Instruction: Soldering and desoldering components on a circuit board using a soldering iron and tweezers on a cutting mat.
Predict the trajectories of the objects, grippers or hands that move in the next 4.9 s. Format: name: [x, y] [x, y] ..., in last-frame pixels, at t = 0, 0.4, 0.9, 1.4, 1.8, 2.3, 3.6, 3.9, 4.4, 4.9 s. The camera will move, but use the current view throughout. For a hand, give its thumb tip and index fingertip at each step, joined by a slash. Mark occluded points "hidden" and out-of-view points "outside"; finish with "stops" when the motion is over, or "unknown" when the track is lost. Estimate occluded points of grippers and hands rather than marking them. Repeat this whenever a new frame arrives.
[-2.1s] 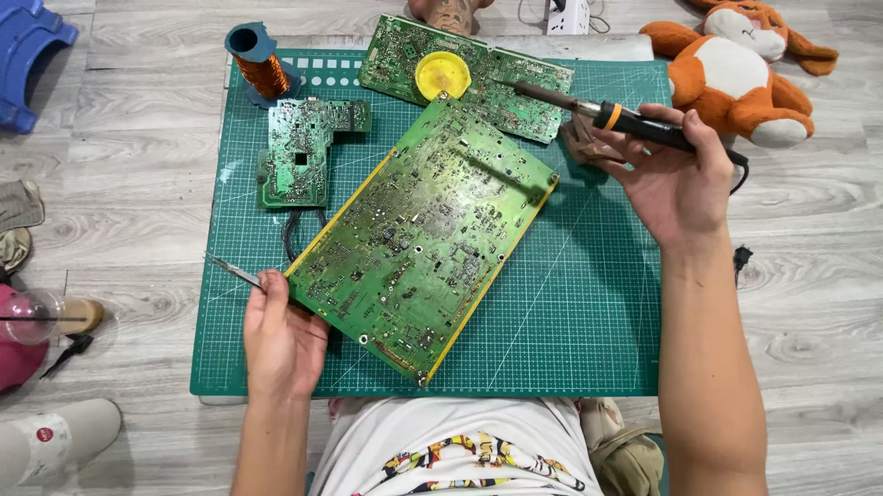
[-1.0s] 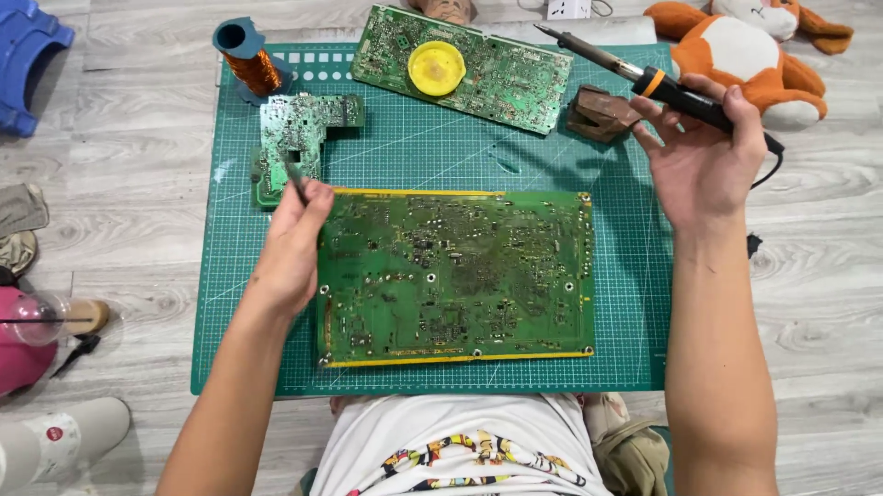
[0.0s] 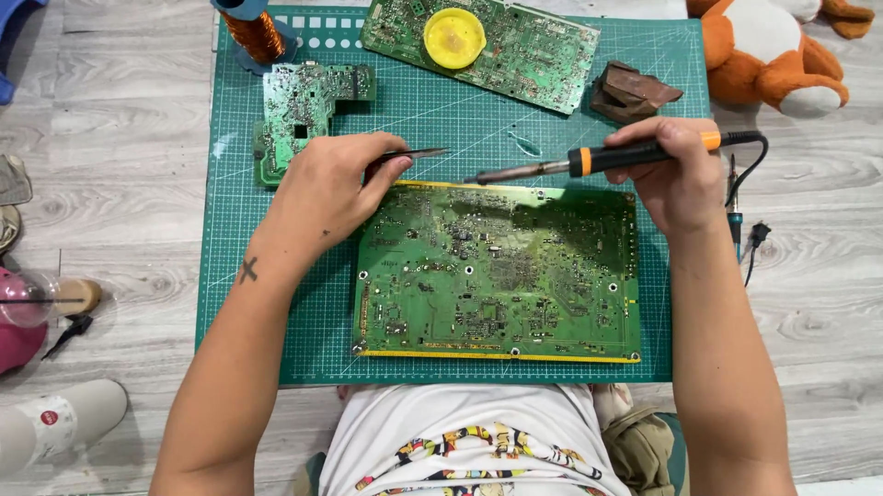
black and orange soldering iron: [604, 158] [576, 174] [573, 179] [569, 182] stops
metal tweezers: [406, 154] [386, 181] [388, 192] [386, 194] [386, 195] [383, 189] [376, 181] [381, 187] stops
left hand: [405, 162]/[402, 154] [387, 184]/[379, 179] [381, 196]/[376, 189] [377, 198]/[372, 195] [375, 199]/[370, 197] [379, 189]/[366, 191] [374, 181]/[359, 183] [378, 190]/[368, 189] stops
right hand: [660, 135]/[616, 140] [621, 150]/[586, 157] [611, 160]/[578, 167] [601, 164]/[572, 170] [600, 170]/[574, 172] stops

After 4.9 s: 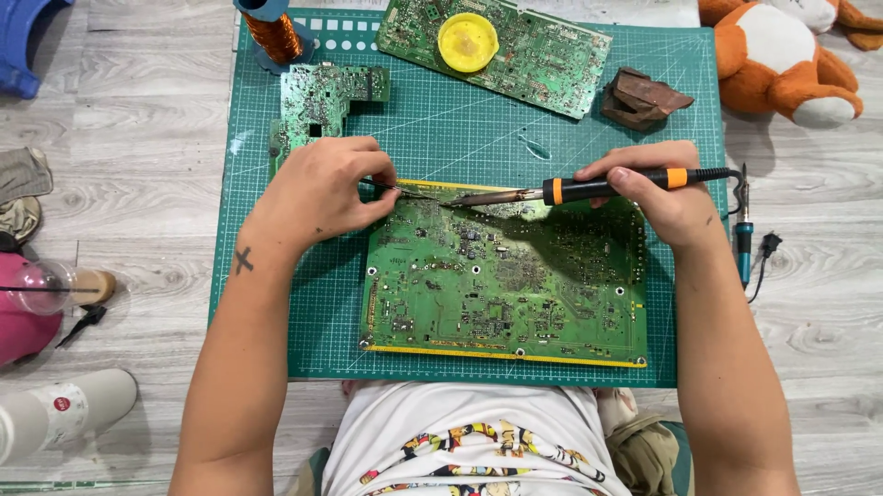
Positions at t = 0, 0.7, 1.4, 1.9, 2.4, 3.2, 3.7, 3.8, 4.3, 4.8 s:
metal tweezers: [397, 190] [398, 185] [399, 186] [401, 188] [409, 195] [392, 189] [386, 186] [382, 179] [392, 145] [397, 161]
left hand: [393, 188]/[381, 189] [393, 190]/[385, 185] [396, 191]/[391, 186] [396, 192]/[391, 187] [400, 196]/[392, 195] [388, 196]/[383, 191] [382, 189]/[374, 184] [376, 185]/[368, 180] [381, 141]/[382, 143] [389, 155]/[371, 158]

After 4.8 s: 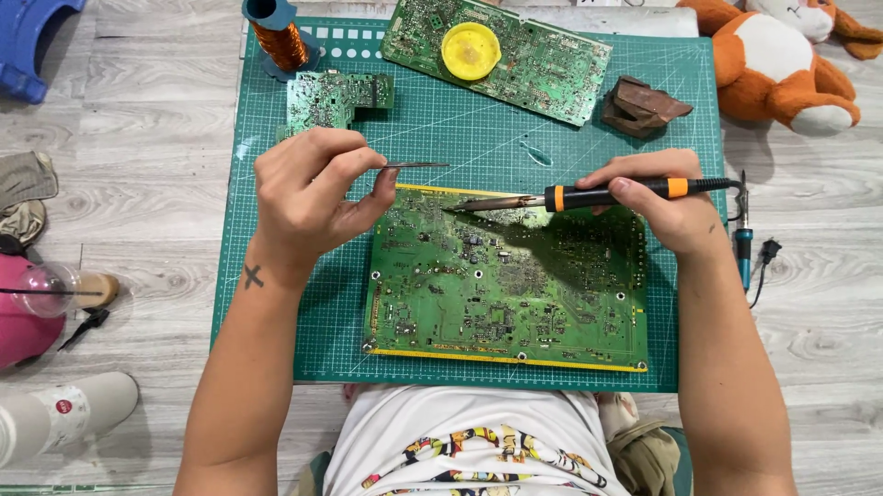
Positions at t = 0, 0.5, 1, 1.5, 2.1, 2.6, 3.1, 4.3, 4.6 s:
metal tweezers: [403, 165] [403, 193] [407, 206] [398, 197] stops
left hand: [395, 160]/[377, 162] [398, 192]/[387, 188] [398, 202]/[391, 203] [390, 195]/[380, 198] [394, 199]/[387, 200] [393, 201]/[386, 199] [391, 201]/[384, 200] [396, 206]/[386, 210] [397, 203]/[387, 201]

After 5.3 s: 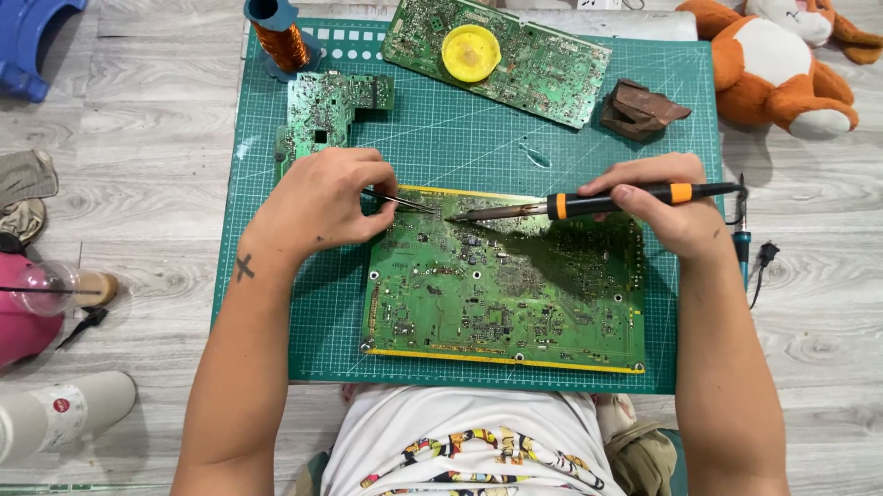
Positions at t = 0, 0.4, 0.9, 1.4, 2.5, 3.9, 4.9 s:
black and orange soldering iron: [586, 204] [574, 205] [577, 204] [582, 203] [583, 204] [622, 191] [621, 185]
metal tweezers: [399, 200] [399, 202] [398, 203] [398, 202] [401, 197] [423, 203] [436, 200]
left hand: [386, 206]/[382, 199] [389, 207]/[385, 202] [391, 202]/[381, 201] [390, 203]/[382, 202] [394, 199]/[384, 200] [414, 203]/[406, 198] [431, 204]/[425, 196]
right hand: [613, 189]/[588, 192] [601, 193]/[577, 197] [599, 195]/[576, 199] [605, 194]/[583, 198] [606, 194]/[584, 197] [657, 173]/[631, 175] [657, 155]/[629, 169]

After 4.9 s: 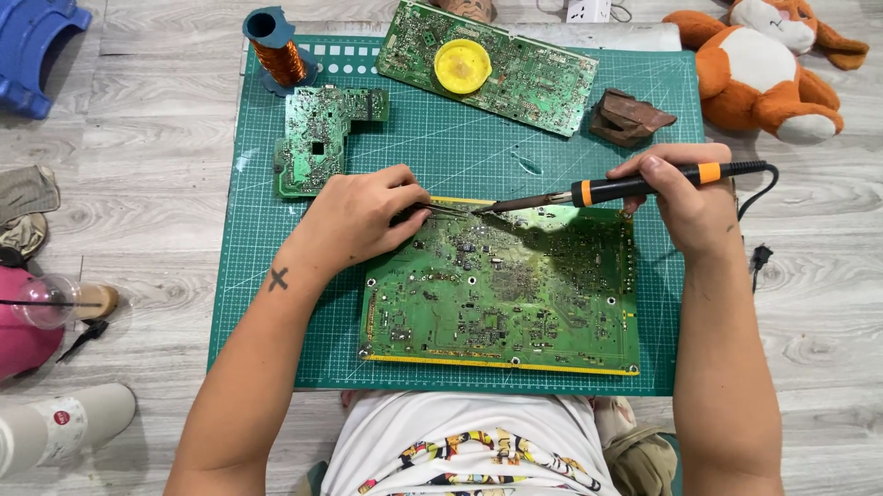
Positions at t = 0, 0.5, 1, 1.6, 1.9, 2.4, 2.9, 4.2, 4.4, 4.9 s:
black and orange soldering iron: [608, 189] [606, 189] [606, 190] [601, 193] [608, 194] [614, 196] [618, 199] [640, 198] stops
metal tweezers: [430, 207] [428, 207] [428, 207] [426, 207] [425, 215] [429, 218] [433, 218] [458, 227] stops
left hand: [425, 210]/[420, 203] [423, 210]/[415, 203] [423, 209]/[417, 202] [422, 212]/[414, 204] [418, 214]/[413, 211] [421, 218]/[418, 214] [426, 217]/[423, 213] [450, 229]/[445, 223] stops
right hand: [642, 160]/[616, 174] [637, 162]/[613, 175] [636, 165]/[612, 177] [630, 168]/[606, 180] [639, 169]/[615, 178] [649, 168]/[628, 182] [650, 173]/[631, 186] [680, 163]/[651, 183] stops

